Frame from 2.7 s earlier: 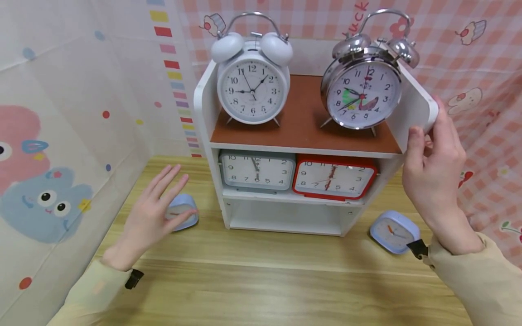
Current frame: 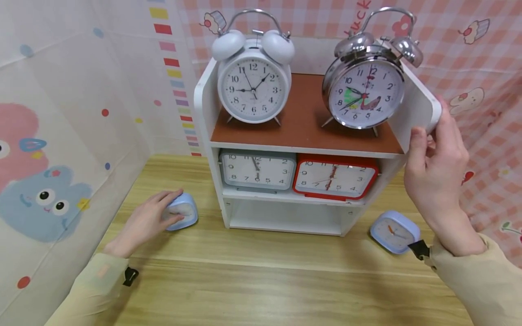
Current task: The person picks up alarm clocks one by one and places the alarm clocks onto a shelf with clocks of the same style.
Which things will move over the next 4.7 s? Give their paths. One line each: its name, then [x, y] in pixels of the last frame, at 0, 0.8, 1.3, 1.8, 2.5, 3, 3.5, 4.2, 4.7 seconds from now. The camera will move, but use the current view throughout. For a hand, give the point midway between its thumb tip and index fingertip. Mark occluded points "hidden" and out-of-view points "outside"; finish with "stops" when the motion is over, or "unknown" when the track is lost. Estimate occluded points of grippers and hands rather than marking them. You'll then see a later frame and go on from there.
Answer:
small light blue square alarm clock: [180, 211] [180, 213] [183, 216] [192, 223] [209, 233] [221, 240] [230, 240] [244, 239] [252, 236]
left hand: [185, 202] [184, 203] [188, 207] [198, 215] [215, 226] [227, 232] [237, 232] [249, 232] [257, 228]

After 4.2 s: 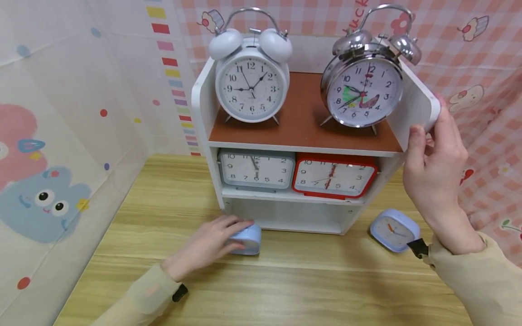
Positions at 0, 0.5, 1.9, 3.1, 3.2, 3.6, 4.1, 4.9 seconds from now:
small light blue square alarm clock: [243, 238] [251, 235] [257, 221] [260, 217] stops
left hand: [249, 231] [256, 228] [262, 214] [264, 210] [265, 210] [265, 211] [264, 211] [259, 210]

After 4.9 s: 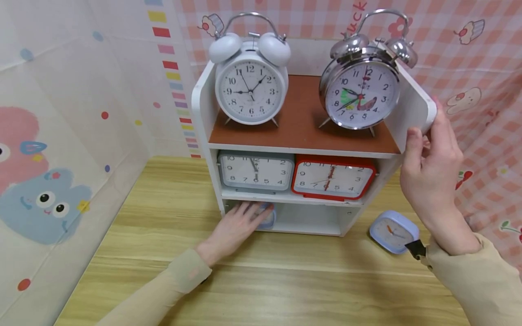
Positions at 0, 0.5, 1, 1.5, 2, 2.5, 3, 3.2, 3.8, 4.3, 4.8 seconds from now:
left hand: [258, 212] [259, 209] [260, 208] [261, 211] [259, 225] [252, 219] [235, 204] [225, 195] [201, 157] [200, 127] [199, 109]
right hand: [409, 111] [410, 112] [410, 111] [410, 112] [410, 112] [412, 112] [410, 115] [409, 120] [405, 148] [392, 171] [386, 188]

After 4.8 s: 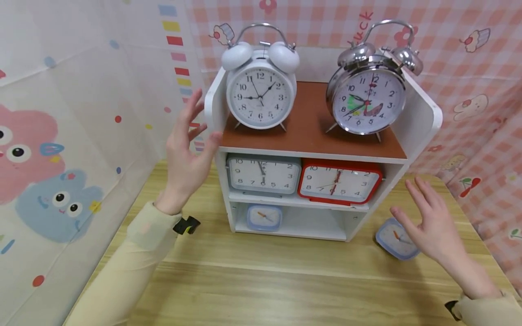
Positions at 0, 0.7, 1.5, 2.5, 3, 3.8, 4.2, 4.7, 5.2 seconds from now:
small light blue square alarm clock: [400, 238] [400, 238] [398, 236] [399, 237] [399, 239] [383, 248] [363, 246] [339, 237] [325, 230]
left hand: [211, 113] [215, 105] stops
right hand: [392, 193] [391, 213] [393, 223] [395, 226] [396, 229] [380, 241] [360, 239] [337, 233] [320, 223]

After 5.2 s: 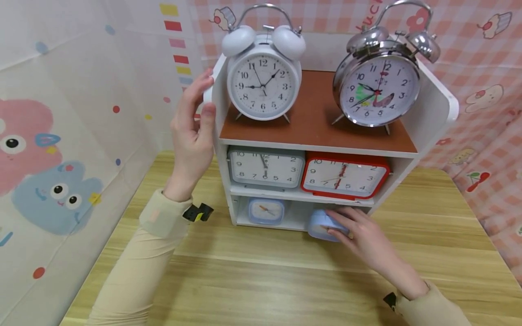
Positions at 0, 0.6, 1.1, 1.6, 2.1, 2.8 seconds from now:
small light blue square alarm clock: [329, 225] [322, 219] stops
left hand: [215, 94] [216, 94] [215, 94] [215, 94] [215, 95] [213, 104]
right hand: [323, 218] [318, 212] [320, 211] [319, 210] [320, 210] [312, 219]

